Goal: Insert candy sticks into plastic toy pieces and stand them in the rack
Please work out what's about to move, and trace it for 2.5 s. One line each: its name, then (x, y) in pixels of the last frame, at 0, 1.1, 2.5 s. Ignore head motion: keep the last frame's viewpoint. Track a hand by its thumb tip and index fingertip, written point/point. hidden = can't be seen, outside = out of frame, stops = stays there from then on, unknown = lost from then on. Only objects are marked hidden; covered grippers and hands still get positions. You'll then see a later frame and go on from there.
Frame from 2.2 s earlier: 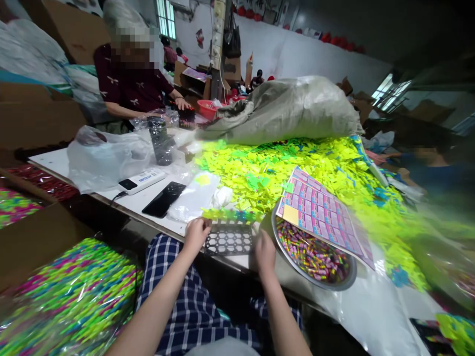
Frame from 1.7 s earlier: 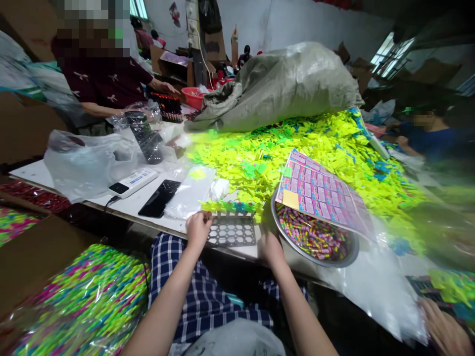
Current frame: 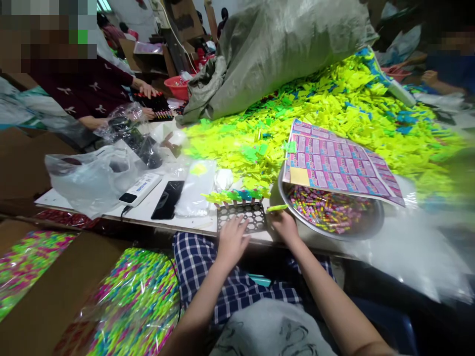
yellow plastic toy piece: (277, 208) (262, 200) (260, 193)
right hand: (269, 216)/(267, 212) (262, 210)/(257, 210) (268, 224)/(261, 223)

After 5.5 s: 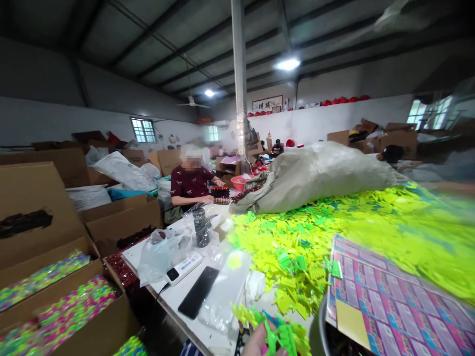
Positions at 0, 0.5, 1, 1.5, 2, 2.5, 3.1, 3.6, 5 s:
black perforated rack: (249, 342) (249, 342) (249, 342) (249, 342) (249, 342) (249, 342) (249, 342) (249, 342) outside
green plastic toy piece: hidden (291, 344) outside outside outside outside outside outside (285, 335)
pink and yellow candy stick: hidden (339, 348) outside outside outside outside outside hidden hidden

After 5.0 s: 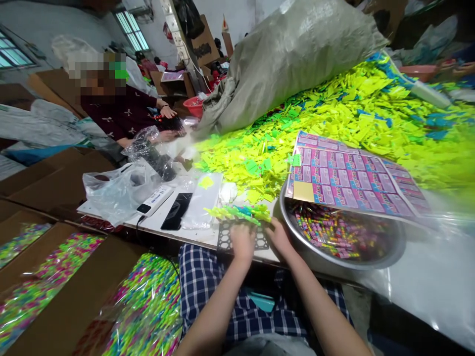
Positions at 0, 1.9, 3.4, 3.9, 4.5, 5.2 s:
yellow plastic toy piece: hidden (318, 210) (320, 238) stops
green plastic toy piece: hidden hidden (235, 292) (233, 276) (242, 274) (246, 276)
pink and yellow candy stick: hidden hidden hidden (277, 274) (261, 292) (264, 291)
left hand: (254, 226)/(253, 227) (219, 295)/(217, 299) (230, 289)/(234, 276) (231, 279)/(229, 272) (241, 280)/(240, 273) (251, 285)/(252, 279)
right hand: (265, 227)/(259, 220) (311, 217)/(312, 203) unknown

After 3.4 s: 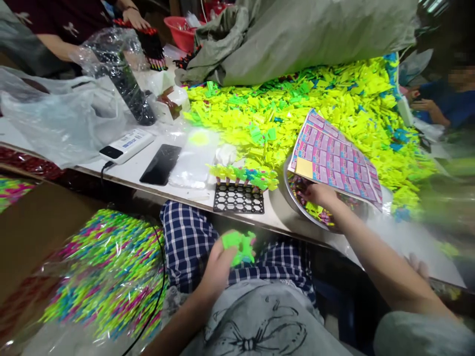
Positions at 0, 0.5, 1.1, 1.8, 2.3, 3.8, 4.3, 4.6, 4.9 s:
green plastic toy piece: (239, 246) (241, 232) (249, 231) (252, 232) (255, 232) hidden (208, 222) (220, 213) (226, 208)
pink and yellow candy stick: hidden (285, 231) (265, 246) (269, 244) (269, 244) hidden hidden hidden (233, 223)
left hand: (237, 243)/(235, 233) (242, 234)/(236, 229) (250, 235)/(246, 230) (259, 240)/(256, 235) (264, 241)/(263, 237) unknown

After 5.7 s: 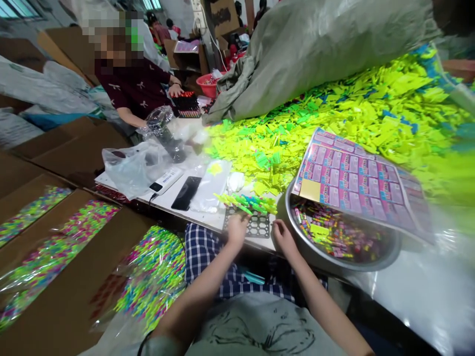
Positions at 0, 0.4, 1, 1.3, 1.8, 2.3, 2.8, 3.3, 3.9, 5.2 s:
green plastic toy piece: (242, 207) (245, 207) (247, 213) (249, 213) (236, 212) (234, 209) (244, 208) (247, 206) (250, 208) (253, 204)
left hand: (250, 216)/(250, 215) (250, 216)/(250, 215) (248, 219)/(249, 219) (250, 217)/(251, 218) (245, 214)/(250, 221) (241, 223)/(246, 220) (251, 215)/(250, 217) stops
right hand: (275, 225)/(273, 225) (276, 224)/(273, 225) (276, 225)/(273, 225) (276, 225)/(274, 225) (275, 225)/(273, 225) (275, 225)/(273, 225) (278, 224)/(275, 224) (277, 226)/(274, 226) (277, 227)/(274, 227) (329, 239)/(320, 225)

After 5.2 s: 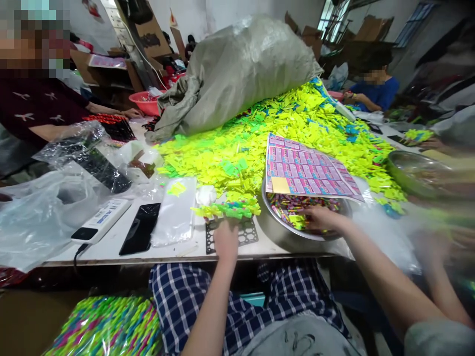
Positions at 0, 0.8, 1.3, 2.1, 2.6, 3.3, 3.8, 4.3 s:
yellow plastic toy piece: (297, 221) (279, 261) (263, 271) (254, 270) (248, 271) (245, 271) (251, 269) (245, 272)
pink and yellow candy stick: hidden hidden (300, 205) (288, 252) hidden hidden hidden hidden
left hand: (234, 225)/(232, 225) (279, 268)/(275, 259) (260, 270)/(248, 247) (264, 269)/(254, 253) (257, 274)/(247, 257) (251, 276)/(243, 258) (256, 275)/(249, 258) (251, 278)/(242, 265)
right hand: (308, 223)/(297, 214) (288, 222)/(282, 221) (300, 210)/(296, 209) (290, 246)/(289, 244) (300, 218)/(303, 218) (289, 220)/(292, 218) (285, 216)/(289, 216) (291, 209)/(294, 203)

